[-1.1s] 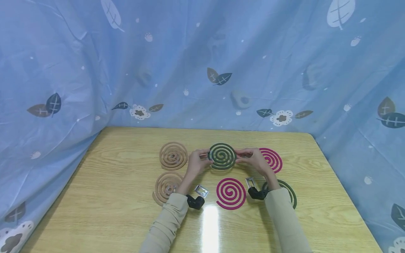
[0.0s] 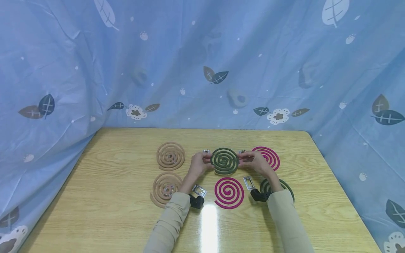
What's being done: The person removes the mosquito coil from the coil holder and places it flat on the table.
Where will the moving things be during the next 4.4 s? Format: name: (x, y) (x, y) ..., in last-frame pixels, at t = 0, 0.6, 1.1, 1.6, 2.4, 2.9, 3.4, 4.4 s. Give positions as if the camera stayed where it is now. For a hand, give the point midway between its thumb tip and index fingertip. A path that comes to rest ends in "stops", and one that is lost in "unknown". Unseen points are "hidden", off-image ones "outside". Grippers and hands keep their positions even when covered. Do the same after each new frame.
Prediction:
left hand: (214, 162) (214, 159) (214, 159) (214, 160) (218, 158) (211, 170) (197, 182) (153, 195)
right hand: (239, 162) (239, 160) (239, 160) (239, 160) (233, 158) (232, 167) (222, 180) (192, 189)

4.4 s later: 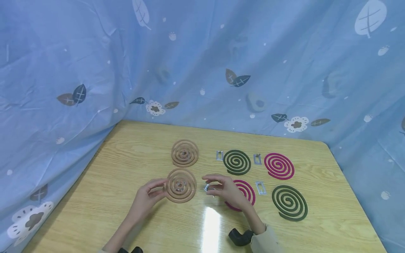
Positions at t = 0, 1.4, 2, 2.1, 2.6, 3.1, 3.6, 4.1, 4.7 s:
tan mosquito coil: (180, 186) (180, 186) (179, 185) (179, 186) (181, 184) (185, 186) (191, 189) (203, 189) (196, 187)
left hand: (168, 189) (170, 179) (169, 180) (168, 180) (169, 180) (171, 185) (177, 188) (191, 187) (184, 186)
right hand: (205, 187) (197, 187) (193, 185) (192, 185) (195, 184) (199, 188) (206, 191) (219, 191) (211, 190)

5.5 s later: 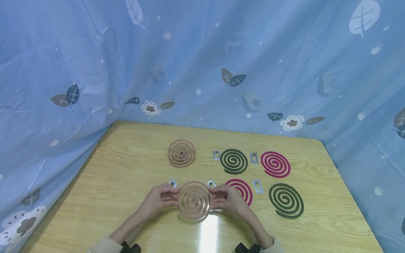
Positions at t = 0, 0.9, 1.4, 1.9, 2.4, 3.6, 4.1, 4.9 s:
left hand: (180, 200) (182, 203) (182, 203) (180, 201) (179, 196) (179, 194) (177, 193) (179, 174)
right hand: (209, 202) (209, 205) (208, 205) (206, 201) (205, 196) (204, 196) (205, 193) (199, 177)

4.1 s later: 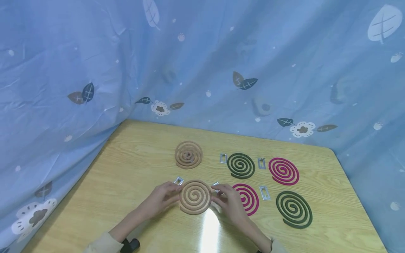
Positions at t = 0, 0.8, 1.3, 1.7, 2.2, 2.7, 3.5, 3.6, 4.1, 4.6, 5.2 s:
tan mosquito coil: (189, 155) (189, 155) (189, 155) (189, 155) (189, 155) (189, 155) (189, 155) (189, 155) (190, 154) (192, 157) (196, 160)
left hand: (183, 194) (186, 175) (181, 163) (178, 158) (176, 153) (175, 152) (177, 153) (178, 154) (178, 152) (180, 155) (184, 159)
right hand: (211, 195) (206, 180) (203, 169) (200, 163) (199, 159) (203, 156) (202, 156) (202, 156) (203, 155) (205, 157) (210, 162)

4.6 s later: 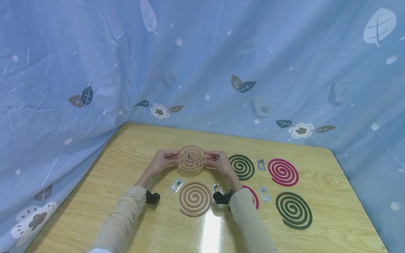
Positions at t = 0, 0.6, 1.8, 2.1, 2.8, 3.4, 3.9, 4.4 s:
tan mosquito coil: (192, 160) (195, 162) (205, 164) stops
left hand: (180, 158) (183, 161) (193, 162) stops
right hand: (205, 159) (210, 164) (220, 165) (221, 166) (219, 167) stops

